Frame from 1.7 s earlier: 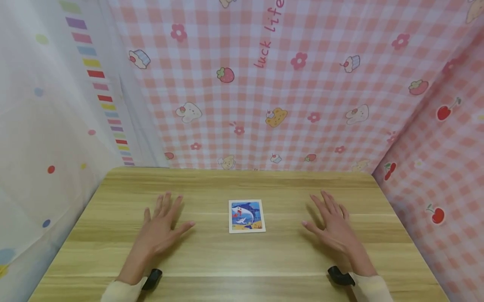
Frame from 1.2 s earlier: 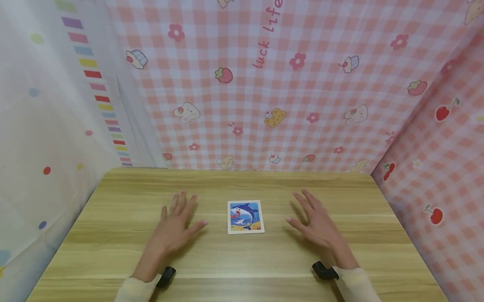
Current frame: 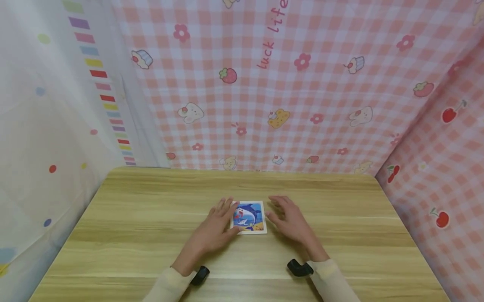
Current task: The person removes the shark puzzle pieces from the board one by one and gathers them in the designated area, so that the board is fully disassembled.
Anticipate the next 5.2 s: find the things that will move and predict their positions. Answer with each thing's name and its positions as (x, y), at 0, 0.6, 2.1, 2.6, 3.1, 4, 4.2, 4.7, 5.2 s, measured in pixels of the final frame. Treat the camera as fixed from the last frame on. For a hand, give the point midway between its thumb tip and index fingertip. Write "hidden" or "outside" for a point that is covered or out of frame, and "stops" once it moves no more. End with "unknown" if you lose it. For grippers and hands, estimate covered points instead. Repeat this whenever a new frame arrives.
light blue corner puzzle piece: (257, 208) (257, 208) (257, 208) (262, 209) (262, 208) (272, 204) (278, 201) (294, 200) (311, 204)
left hand: (239, 211) (252, 218) unknown
right hand: (265, 202) (259, 203) (257, 207) (258, 205) (260, 206) (273, 199) (278, 196) (293, 195) (309, 198)

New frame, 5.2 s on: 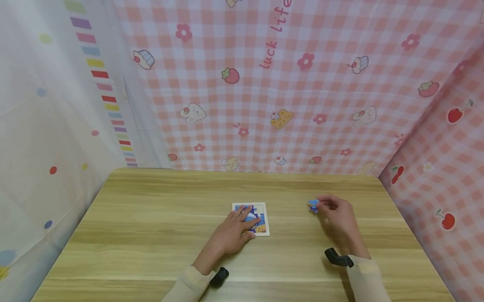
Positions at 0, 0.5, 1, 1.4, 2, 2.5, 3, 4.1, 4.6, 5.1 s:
dark blue shark fin puzzle piece: (250, 209) (250, 209) (250, 209) (250, 209) (250, 209) (250, 209) (250, 209) (265, 208) (279, 209) (293, 206)
right hand: (312, 199) (316, 204) (315, 203) (301, 200) (272, 202) (255, 205) (251, 208) (267, 204) (281, 205) (294, 202)

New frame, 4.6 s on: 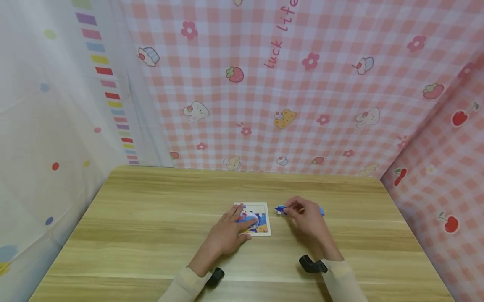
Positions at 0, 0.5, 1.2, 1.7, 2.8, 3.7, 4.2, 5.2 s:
dark blue shark fin puzzle piece: (281, 209) (295, 206) (305, 210) stops
blue and white shark nose puzzle piece: (241, 209) (241, 209) (241, 209) (241, 209) (241, 209) (241, 209) (241, 209) (257, 207)
right hand: (283, 205) (296, 203) (305, 205) (304, 206) (266, 204) (243, 210) (243, 207) (257, 202)

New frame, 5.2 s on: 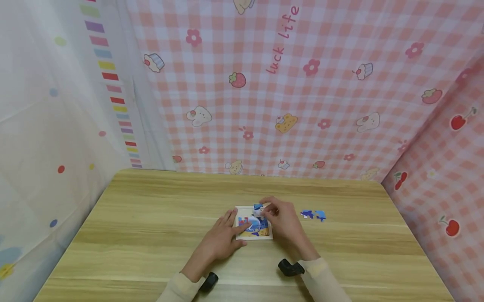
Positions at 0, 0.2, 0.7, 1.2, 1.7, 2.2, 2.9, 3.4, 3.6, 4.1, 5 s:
blue and white shark nose puzzle piece: (259, 210) (265, 210) (281, 210) (294, 212) stops
right hand: (259, 205) (264, 206) (280, 206) (292, 208) (292, 208) (287, 205) (266, 216) (263, 219) (262, 219) (263, 218) (269, 218)

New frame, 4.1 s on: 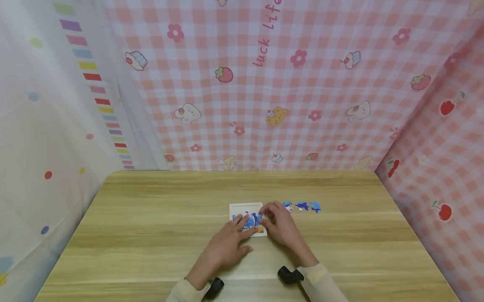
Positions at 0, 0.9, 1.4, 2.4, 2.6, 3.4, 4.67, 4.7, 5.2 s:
blue shark body edge puzzle piece: (259, 218) (261, 218) (290, 213) (317, 218) stops
right hand: (258, 214) (263, 213) (289, 210) (318, 213) (318, 213) (309, 210) (249, 215) stops

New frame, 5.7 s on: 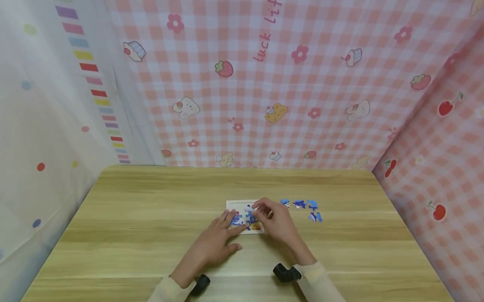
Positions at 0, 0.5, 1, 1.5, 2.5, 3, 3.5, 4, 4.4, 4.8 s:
white and blue shark belly puzzle piece: (252, 214) (271, 213) (293, 211) (302, 215) stops
right hand: (250, 209) (272, 207) (293, 205) (301, 209) (300, 207) (275, 208) (249, 214) (239, 214) stops

